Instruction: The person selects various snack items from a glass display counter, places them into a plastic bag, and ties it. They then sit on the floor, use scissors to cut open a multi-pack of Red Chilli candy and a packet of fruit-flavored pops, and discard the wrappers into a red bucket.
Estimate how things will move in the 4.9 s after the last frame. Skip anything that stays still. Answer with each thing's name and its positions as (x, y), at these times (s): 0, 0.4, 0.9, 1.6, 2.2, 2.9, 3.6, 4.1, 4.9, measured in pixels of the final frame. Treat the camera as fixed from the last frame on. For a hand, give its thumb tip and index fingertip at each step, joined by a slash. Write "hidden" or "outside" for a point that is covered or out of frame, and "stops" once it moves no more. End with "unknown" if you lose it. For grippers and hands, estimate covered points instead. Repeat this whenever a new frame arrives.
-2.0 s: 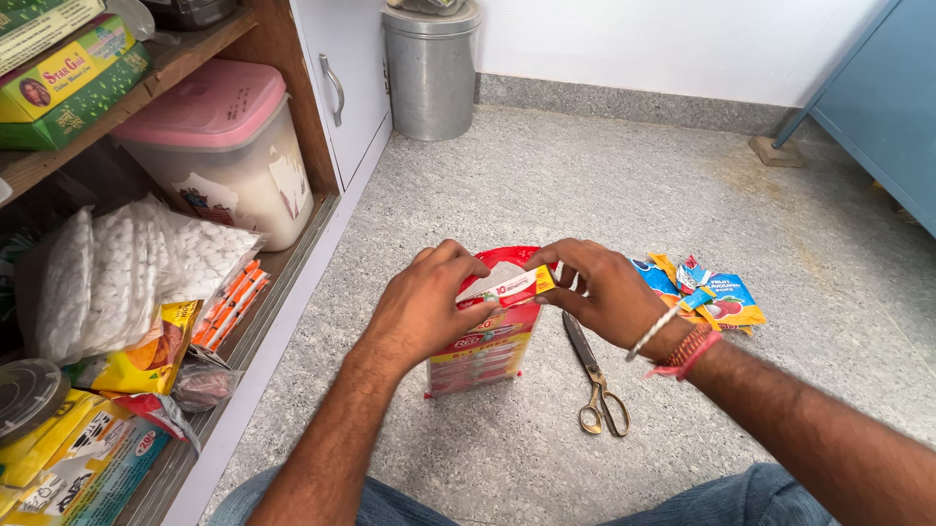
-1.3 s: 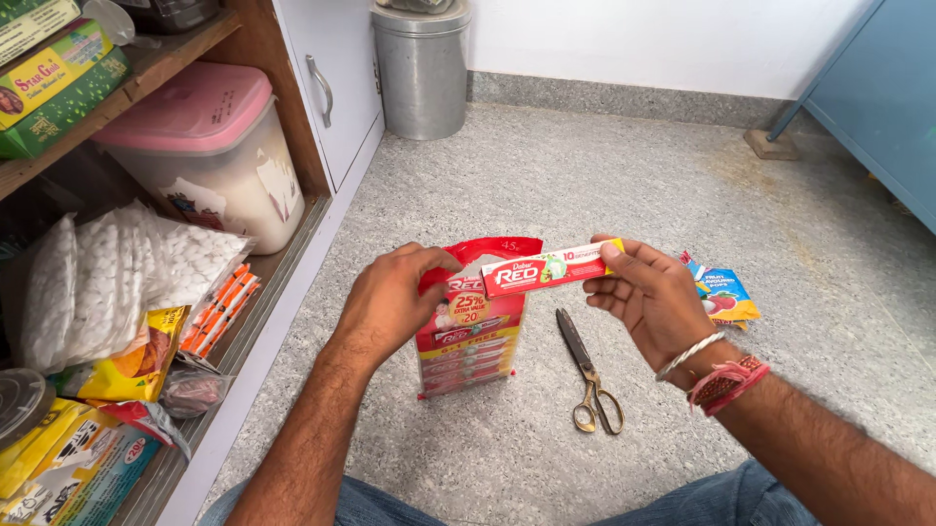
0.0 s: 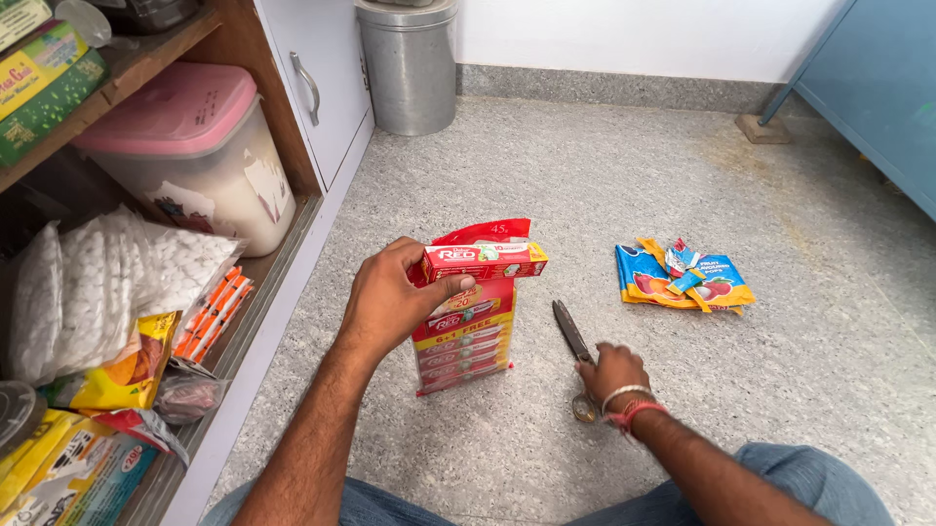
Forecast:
small red toothpaste box: (486, 260) (478, 278) (472, 289) (466, 309) (464, 309) (490, 274) (492, 275) (486, 271) (484, 271)
red plastic multi-pack: (465, 314) (467, 321) (467, 327) (490, 321) (513, 303) (537, 266) (537, 281) (530, 273) (522, 276)
brass-handled scissors: (584, 362) (575, 379) (569, 317) (515, 265) (535, 259) (537, 240) (571, 228) (552, 215) (547, 220)
blue and yellow candy packet with wrapper scraps: (682, 276) (682, 276) (682, 276) (682, 276) (682, 276) (685, 273) (609, 301) (604, 303) (594, 304)
left hand: (471, 284)/(433, 284) (474, 288)/(439, 283) (461, 265)/(448, 272) (457, 240)/(463, 258) (461, 245)/(460, 258) (486, 226)/(483, 225) (494, 231)/(483, 244) (493, 232)/(481, 243) (490, 232)/(477, 239)
right hand: (576, 365)/(595, 360) (571, 389)/(588, 379) (548, 331)/(557, 317) (478, 297)/(478, 262) (675, 295)/(673, 308) (716, 296)/(731, 301) (648, 310)/(689, 300) (596, 287)/(592, 280) (619, 304)/(638, 286)

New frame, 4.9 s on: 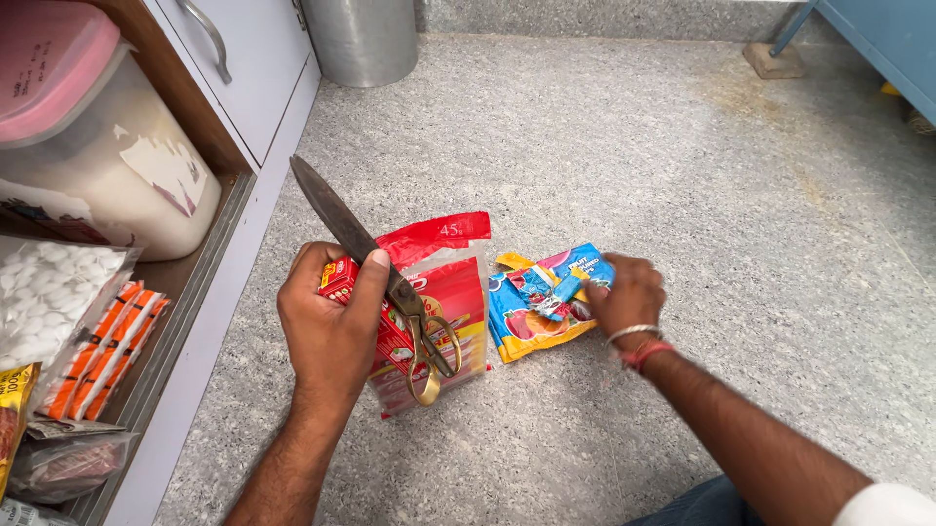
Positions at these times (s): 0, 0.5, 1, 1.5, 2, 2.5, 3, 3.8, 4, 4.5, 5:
small red toothpaste box: (377, 311) (378, 311) (370, 319) (336, 355) (277, 322) (357, 69) outside hidden hidden hidden hidden
red plastic multi-pack: (434, 310) (437, 310) (433, 313) (384, 364) (314, 453) (390, 217) outside hidden hidden hidden hidden
brass-handled scissors: (398, 292) (399, 291) (393, 292) (351, 312) (273, 257) outside outside hidden hidden hidden hidden
blue and yellow candy packet with wrapper scraps: (550, 302) (552, 305) (563, 310) (627, 285) (728, 232) outside outside hidden hidden hidden hidden
left hand: (377, 255)/(364, 264) (378, 254)/(365, 265) (365, 257)/(352, 272) (306, 269)/(286, 292) (183, 174)/(143, 191) outside outside unknown
right hand: (584, 285)/(606, 261) (595, 292)/(610, 278) (621, 303)/(622, 294) (691, 278)/(691, 265) (797, 193)/(784, 177) outside outside unknown

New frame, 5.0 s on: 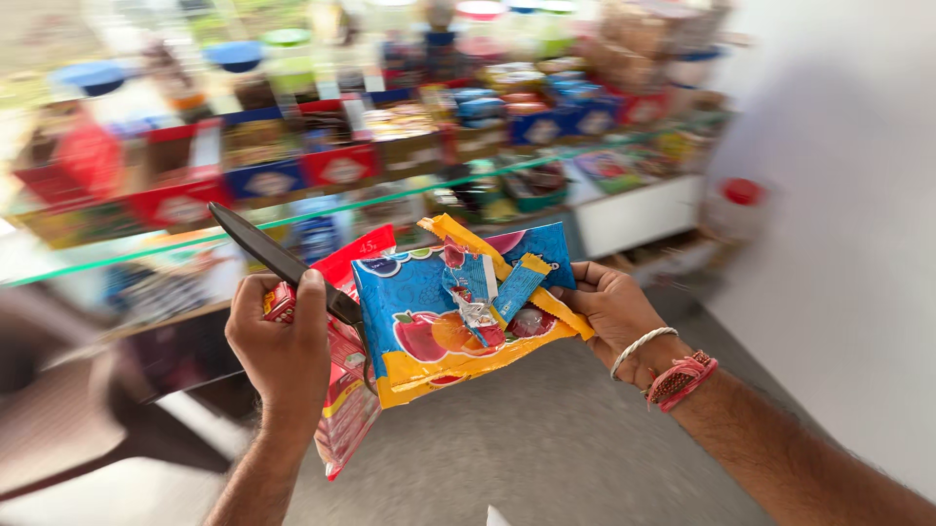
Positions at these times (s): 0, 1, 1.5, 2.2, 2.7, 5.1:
small red toothpaste box: (285, 307) outside outside outside outside hidden
red plastic multi-pack: (348, 365) outside outside outside outside hidden
brass-handled scissors: (329, 298) outside outside outside outside hidden
blue and yellow candy packet with wrapper scraps: (468, 307) outside outside outside outside outside
left hand: (309, 275)/(298, 298) outside outside outside outside outside
right hand: (555, 284)/(548, 276) (10, 325)/(15, 323) outside outside outside (1, 524)/(2, 516)

